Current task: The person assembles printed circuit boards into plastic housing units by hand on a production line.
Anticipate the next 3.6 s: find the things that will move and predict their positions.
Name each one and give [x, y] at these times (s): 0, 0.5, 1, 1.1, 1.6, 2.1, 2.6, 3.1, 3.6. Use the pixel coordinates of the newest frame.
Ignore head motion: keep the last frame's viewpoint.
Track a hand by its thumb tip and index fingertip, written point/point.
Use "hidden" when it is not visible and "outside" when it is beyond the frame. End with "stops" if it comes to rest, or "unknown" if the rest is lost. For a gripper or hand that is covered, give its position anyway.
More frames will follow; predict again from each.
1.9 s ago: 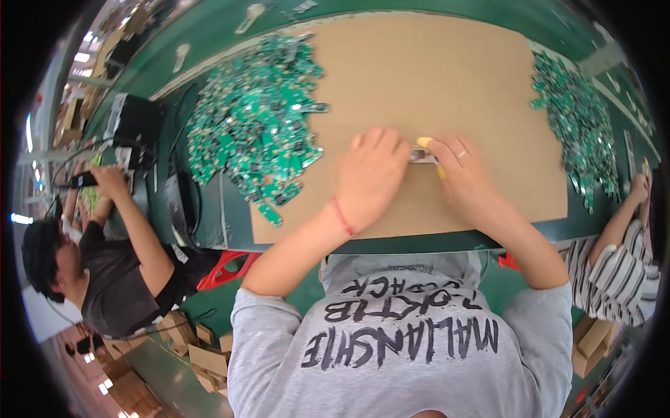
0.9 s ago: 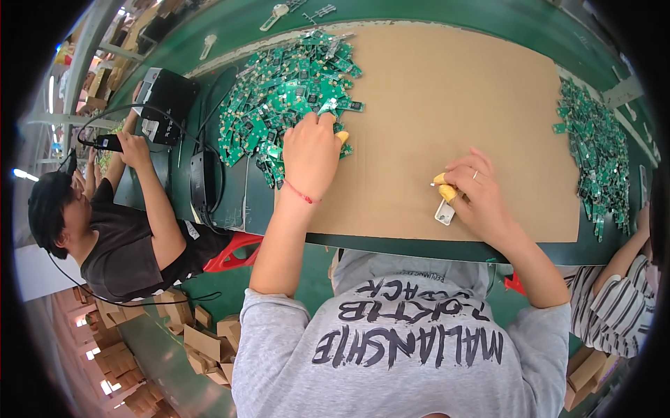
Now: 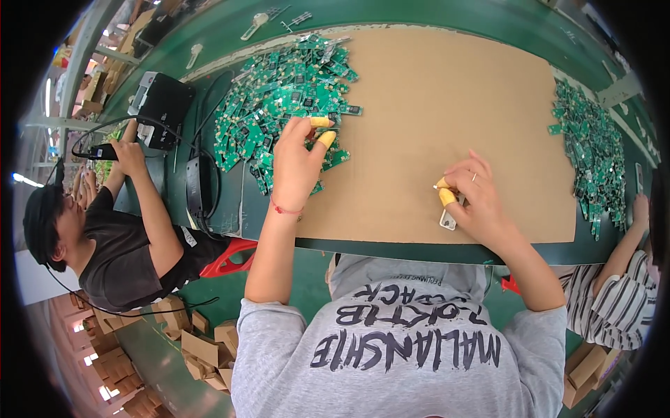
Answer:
white plastic fan housing: [451, 213] [465, 220] [473, 241] [473, 242] [476, 248] [474, 247] [468, 261] [459, 231] [448, 194]
small green circuit board: [315, 134] [417, 172] [431, 195] [432, 195] [436, 197] [433, 195] [436, 206] [446, 185] [463, 160]
left hand: [328, 139]/[325, 124] [405, 167]/[415, 150] [425, 185]/[444, 165] [426, 187]/[446, 165] [439, 199]/[450, 163] [438, 199]/[444, 158] [446, 218]/[448, 168] [426, 189]/[435, 173] [442, 190]/[438, 142]
right hand: [446, 191]/[446, 186] [453, 194]/[449, 190] [455, 220]/[450, 210] [454, 220]/[450, 211] [455, 224]/[455, 217] [453, 229]/[450, 219] [450, 236]/[449, 224] [457, 213]/[465, 209] [476, 183]/[475, 166]

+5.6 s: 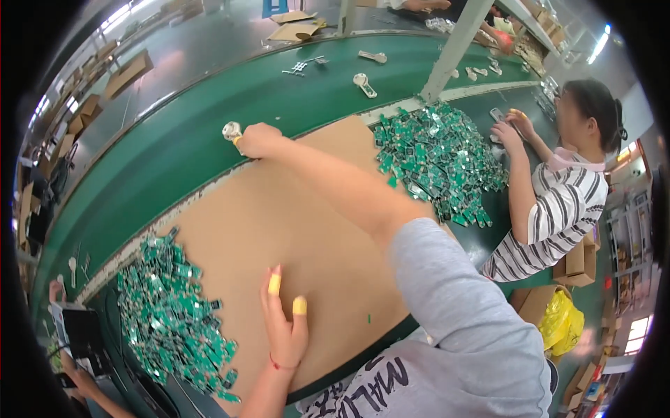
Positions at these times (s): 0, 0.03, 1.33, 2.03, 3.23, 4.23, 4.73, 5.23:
white plastic fan housing: [236, 137] [236, 137] [112, 227] stops
white plastic fan housing: [364, 85] [364, 85] [314, 118] [315, 311] [346, 349] [346, 366] [339, 364] [331, 360]
small green circuit board: [210, 306] [210, 306] [210, 306] [220, 293] [313, 323] [320, 333] [318, 334] [302, 340]
left hand: [298, 300]/[278, 271] [297, 300]/[278, 272] [301, 299]/[300, 277] [220, 301]/[220, 289] [309, 329]/[310, 313] [316, 336]/[309, 326] [313, 338]/[312, 325] [312, 322]/[329, 300]
right hand: [241, 144]/[248, 145] [240, 144]/[248, 145] [329, 127]/[317, 112] [330, 306]/[322, 307] [329, 323]/[326, 329] [331, 337]/[328, 341] [327, 332]/[327, 338] [324, 340]/[326, 341]

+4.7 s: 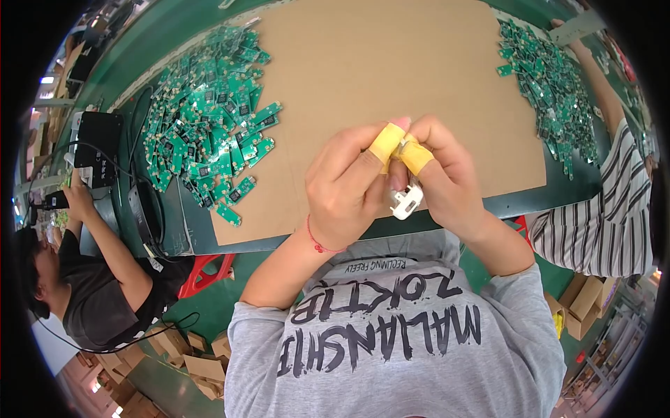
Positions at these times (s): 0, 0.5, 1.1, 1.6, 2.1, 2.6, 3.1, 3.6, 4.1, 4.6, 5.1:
white plastic fan housing: [406, 199] [392, 196] [367, 128] [377, 125] [375, 123] [373, 113] outside outside outside hidden hidden
white plastic fan housing: hidden hidden hidden hidden hidden hidden hidden hidden outside [370, 127] [370, 152]
small green circuit board: [399, 146] [379, 141] [404, 140] [388, 153] [384, 150] [382, 134] outside outside outside hidden hidden
small green circuit board: hidden hidden hidden hidden hidden hidden hidden hidden hidden [276, 107] [310, 118]
left hand: [383, 159]/[397, 132] [390, 139]/[414, 132] [370, 128]/[345, 82] [374, 127]/[349, 83] [369, 122]/[346, 79] [362, 117]/[339, 79] [347, 106]/[325, 79] [340, 120]/[325, 94] [376, 127]/[372, 101] [262, 124]/[266, 110] [309, 134]/[302, 123]
right hand: [410, 150]/[406, 159] [402, 160]/[407, 157] [413, 141]/[409, 117] [397, 148]/[391, 123] [394, 147]/[392, 124] [389, 137]/[390, 118] outside/[388, 12] outside outside [399, 138]/[386, 131] [388, 155]/[385, 153]

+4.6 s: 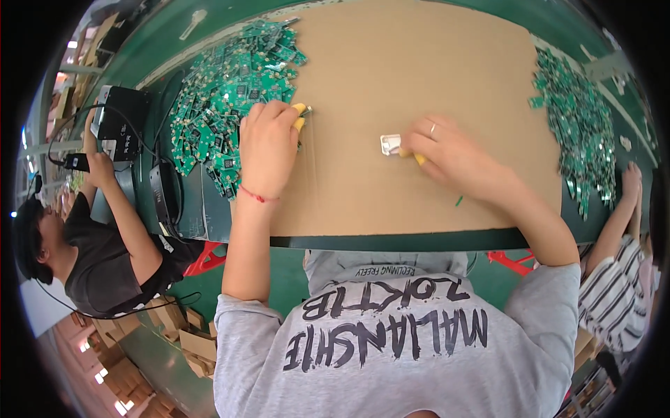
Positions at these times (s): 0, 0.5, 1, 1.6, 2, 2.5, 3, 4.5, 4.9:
white plastic fan housing: [396, 144] [392, 170] [394, 193] [439, 262] [444, 270] [442, 274] [430, 274] [396, 171] [392, 174]
small green circuit board: [307, 111] [335, 141] [363, 164] [385, 220] [392, 233] [390, 242] [387, 246] [413, 223] [403, 227]
left hand: [291, 126]/[297, 112] [336, 144]/[331, 133] [360, 163]/[370, 149] [383, 185]/[403, 186] [391, 197]/[399, 200] [398, 213]/[400, 203] [401, 216]/[402, 205] [395, 176]/[380, 121] [400, 177]/[382, 119]
right hand: [423, 159]/[411, 151] [409, 174]/[406, 172] [404, 187]/[401, 179] [425, 216]/[414, 218] [422, 224]/[414, 230] [422, 230]/[415, 237] [423, 233]/[406, 235] [438, 197]/[437, 168] [433, 184]/[437, 157]

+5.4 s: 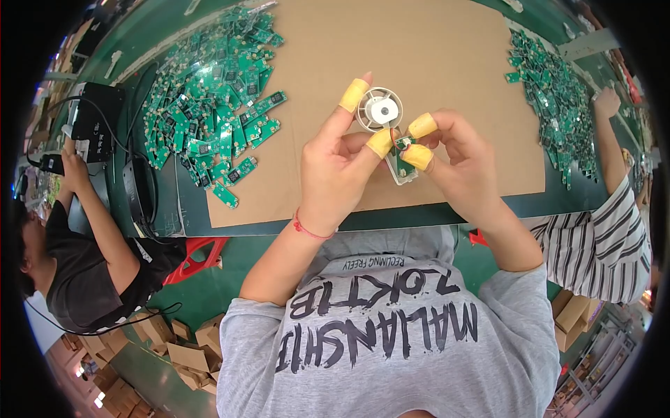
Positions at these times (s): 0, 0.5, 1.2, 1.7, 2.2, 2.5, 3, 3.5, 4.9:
white plastic fan housing: [388, 133] [389, 132] [379, 117] outside outside stops
white plastic fan housing: hidden hidden hidden outside outside outside [388, 136] [401, 157] [442, 187]
small green circuit board: [404, 159] [398, 153] [393, 144] outside outside hidden hidden hidden hidden
small green circuit board: [266, 104] [266, 104] [266, 104] [266, 104] [266, 104] [266, 104] [319, 92] [382, 117] [406, 144]
left hand: [388, 135]/[363, 77] [380, 137]/[367, 84] [384, 127]/[354, 73] [365, 121]/[338, 75] [369, 130]/[357, 89] [364, 137]/[369, 109] [315, 108]/[320, 92] [383, 128]/[388, 108] [377, 147]/[387, 135]
right hand: [406, 154]/[412, 128] [407, 153]/[414, 123] [387, 141]/[388, 133] outside outside outside [405, 128]/[397, 122] [406, 135]/[396, 131] [421, 133]/[401, 161]

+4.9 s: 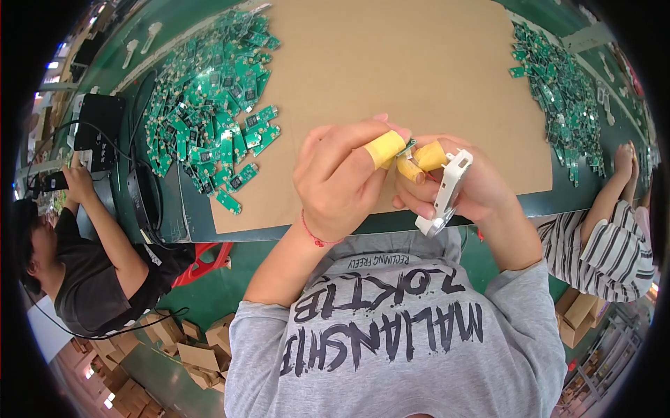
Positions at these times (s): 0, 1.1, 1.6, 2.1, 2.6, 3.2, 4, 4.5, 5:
white plastic fan housing: [445, 192] [395, 173] [415, 197] [415, 193] [407, 183] [414, 164] [385, 130] stops
small green circuit board: [407, 147] [376, 135] [397, 139] [401, 142] [405, 137] [410, 112] [407, 148] [401, 151] [399, 154]
left hand: [378, 149]/[388, 138] [382, 141]/[375, 121] [389, 146]/[389, 133] [385, 149]/[387, 140] [386, 145]/[398, 131] [406, 146]/[408, 114] [385, 127]/[374, 81] [383, 126]/[371, 85] [384, 130]/[368, 86]
right hand: [424, 134]/[403, 164] [404, 151]/[405, 137] [413, 163]/[402, 154] [412, 160]/[400, 155] [418, 158]/[408, 149] [414, 142]/[415, 137] [414, 148]/[414, 119] [408, 147]/[408, 122] [408, 151]/[407, 125]

